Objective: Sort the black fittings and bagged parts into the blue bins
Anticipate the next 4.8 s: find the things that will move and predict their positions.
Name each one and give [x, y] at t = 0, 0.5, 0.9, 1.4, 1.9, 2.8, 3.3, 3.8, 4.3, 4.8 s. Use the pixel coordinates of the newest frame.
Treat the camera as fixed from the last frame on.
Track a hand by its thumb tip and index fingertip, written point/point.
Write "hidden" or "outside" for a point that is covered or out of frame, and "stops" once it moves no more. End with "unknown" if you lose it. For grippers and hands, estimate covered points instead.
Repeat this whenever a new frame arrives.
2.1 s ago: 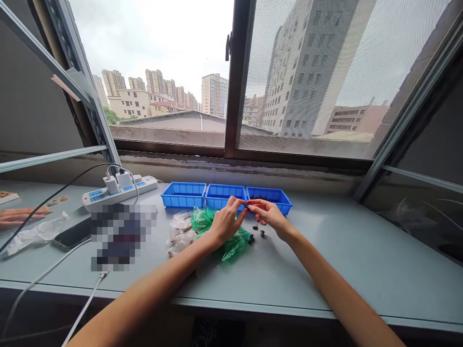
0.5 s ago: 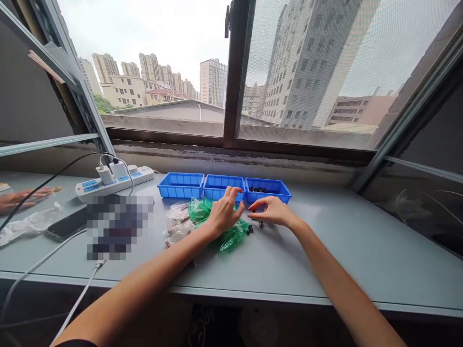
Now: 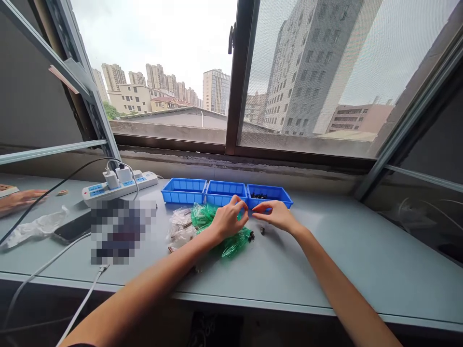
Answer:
small black fitting: [250, 213] [248, 206] [247, 203] [245, 202] [252, 197] hidden hidden hidden hidden hidden
small black fitting: [262, 230] [262, 230] [262, 230] [262, 230] [262, 230] [262, 230] [259, 226] [250, 208] [246, 207] [245, 205]
right hand: [252, 216]/[252, 214] [247, 205]/[246, 203] [248, 204]/[246, 204] [245, 206]/[241, 201] [252, 195]/[247, 199] [252, 212]/[252, 210] [258, 229]/[261, 228] [248, 206]/[252, 216] [243, 207]/[246, 212] [243, 210]/[242, 205]

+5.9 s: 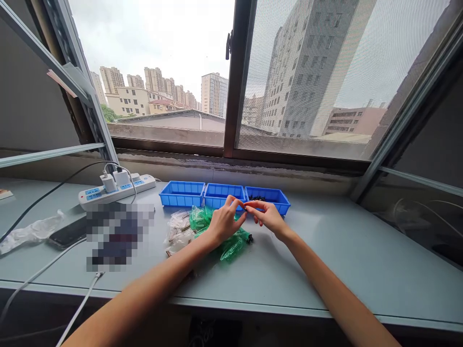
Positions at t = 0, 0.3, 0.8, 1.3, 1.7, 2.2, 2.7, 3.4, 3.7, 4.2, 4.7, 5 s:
small black fitting: [245, 206] [257, 199] hidden hidden hidden hidden hidden hidden hidden hidden hidden hidden
small black fitting: [250, 238] [250, 238] [250, 238] [250, 238] [249, 238] [253, 227] [248, 217] [250, 217] [250, 217] [244, 210] stops
right hand: [245, 207]/[243, 207] [254, 198]/[255, 202] [264, 193]/[264, 188] [244, 227]/[243, 224] [245, 249]/[240, 229] [254, 230]/[251, 229] [249, 222]/[247, 222] [252, 222]/[249, 218] [253, 219]/[252, 218] [243, 207]/[242, 212] [243, 212]/[242, 206] [243, 210]/[242, 208]

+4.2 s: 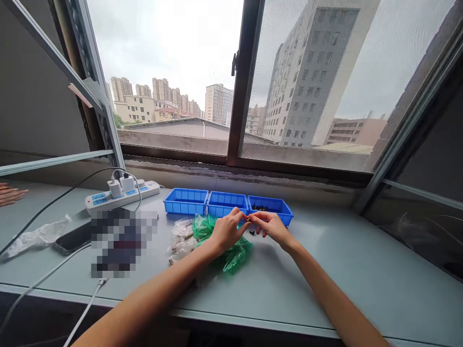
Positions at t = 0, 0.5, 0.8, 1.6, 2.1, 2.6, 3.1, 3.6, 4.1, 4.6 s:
small black fitting: [252, 232] [252, 232] [252, 232] [247, 231] [250, 218] [248, 214] [247, 204] hidden hidden hidden
small green bag of parts: hidden hidden hidden hidden hidden hidden hidden hidden [235, 227] [243, 213]
left hand: [249, 222]/[246, 222] [246, 220]/[247, 215] [247, 221]/[245, 219] [247, 221]/[245, 220] [250, 222]/[248, 216] [246, 218]/[247, 216] [243, 217]/[243, 219] [234, 204]/[232, 205] [230, 202]/[230, 205] [240, 206]/[239, 214]
right hand: [247, 216]/[246, 221] [247, 221]/[246, 215] [247, 219]/[246, 216] [248, 233]/[247, 230] [253, 219]/[250, 214] [247, 219]/[244, 213] [245, 215]/[240, 214] [266, 201]/[265, 198] [245, 234]/[229, 228] [249, 214]/[246, 218]

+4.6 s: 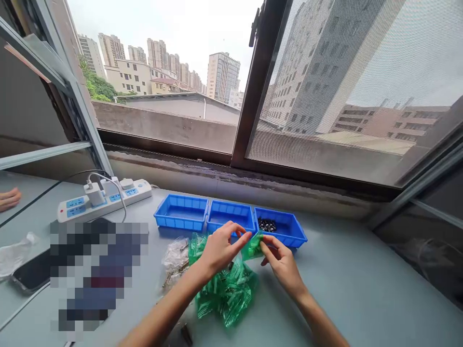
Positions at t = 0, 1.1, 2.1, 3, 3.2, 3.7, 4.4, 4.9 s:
small green bag of parts: [253, 247] [252, 260] [259, 266] [256, 272] stops
small black fitting: hidden hidden [241, 263] [256, 244] [254, 244] [254, 245] [257, 243] [286, 225]
left hand: [250, 233]/[246, 239] [236, 252]/[246, 251] [236, 262]/[240, 261] [250, 251]/[247, 243] [250, 247]/[249, 247] [252, 248]/[254, 245] [251, 246]/[244, 242] [244, 237]/[243, 240]
right hand: [259, 242]/[254, 241] [258, 246]/[255, 238] [251, 262]/[247, 257] [258, 242]/[250, 242] [257, 245]/[249, 246] [258, 247]/[250, 245] [260, 238]/[249, 241] [287, 223]/[284, 225]

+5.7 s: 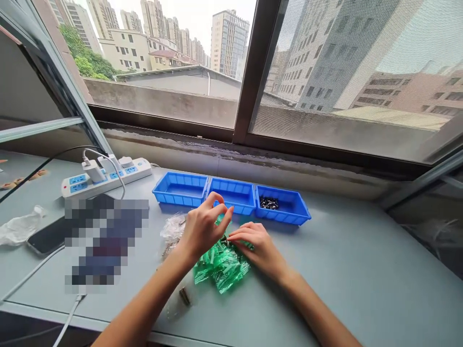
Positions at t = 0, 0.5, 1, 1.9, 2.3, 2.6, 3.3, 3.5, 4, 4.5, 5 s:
small black fitting: [226, 241] [250, 218] [250, 227] [244, 224] [243, 224] [247, 221] [280, 205] [282, 205] [282, 205] hidden hidden
left hand: [230, 207]/[224, 217] [250, 228]/[246, 218] [248, 228]/[250, 225] [246, 227]/[242, 226] [240, 227]/[240, 225] [246, 224]/[244, 221] [240, 216]/[240, 217] [240, 216]/[236, 218] [239, 213]/[232, 219] [235, 211]/[230, 222] [229, 206]/[226, 217]
right hand: [233, 241]/[223, 243] [251, 219]/[250, 217] [253, 224]/[248, 222] [244, 224]/[240, 224] [243, 225]/[240, 223] [248, 223]/[241, 217] [279, 204]/[277, 206] [280, 204]/[279, 206] [279, 206]/[278, 206] [278, 206]/[277, 199] [234, 244]/[225, 243]

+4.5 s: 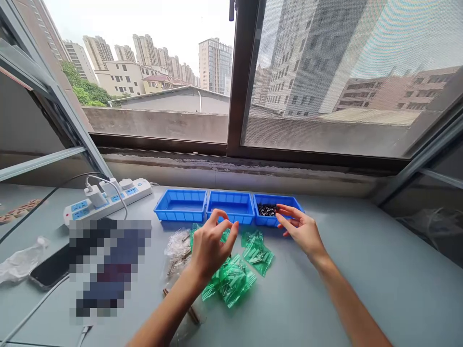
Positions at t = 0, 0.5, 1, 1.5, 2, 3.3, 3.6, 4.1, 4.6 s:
small black fitting: hidden hidden [231, 254] [234, 252] [241, 237] [245, 233] [247, 230] [246, 233] [269, 214]
left hand: [235, 222]/[232, 234] [229, 218]/[228, 230] [231, 220]/[230, 233] [232, 222]/[230, 234] [237, 225]/[237, 227] [246, 231]/[245, 236] [246, 233]/[246, 229] [243, 235]/[242, 234] [236, 227]/[236, 228]
right hand: [275, 213]/[274, 206] [238, 256]/[230, 256] [235, 258]/[231, 258] [235, 255]/[237, 257] [242, 241]/[240, 238] [245, 235]/[239, 229] [249, 231]/[243, 227] [247, 233]/[245, 229] [272, 211]/[265, 213]

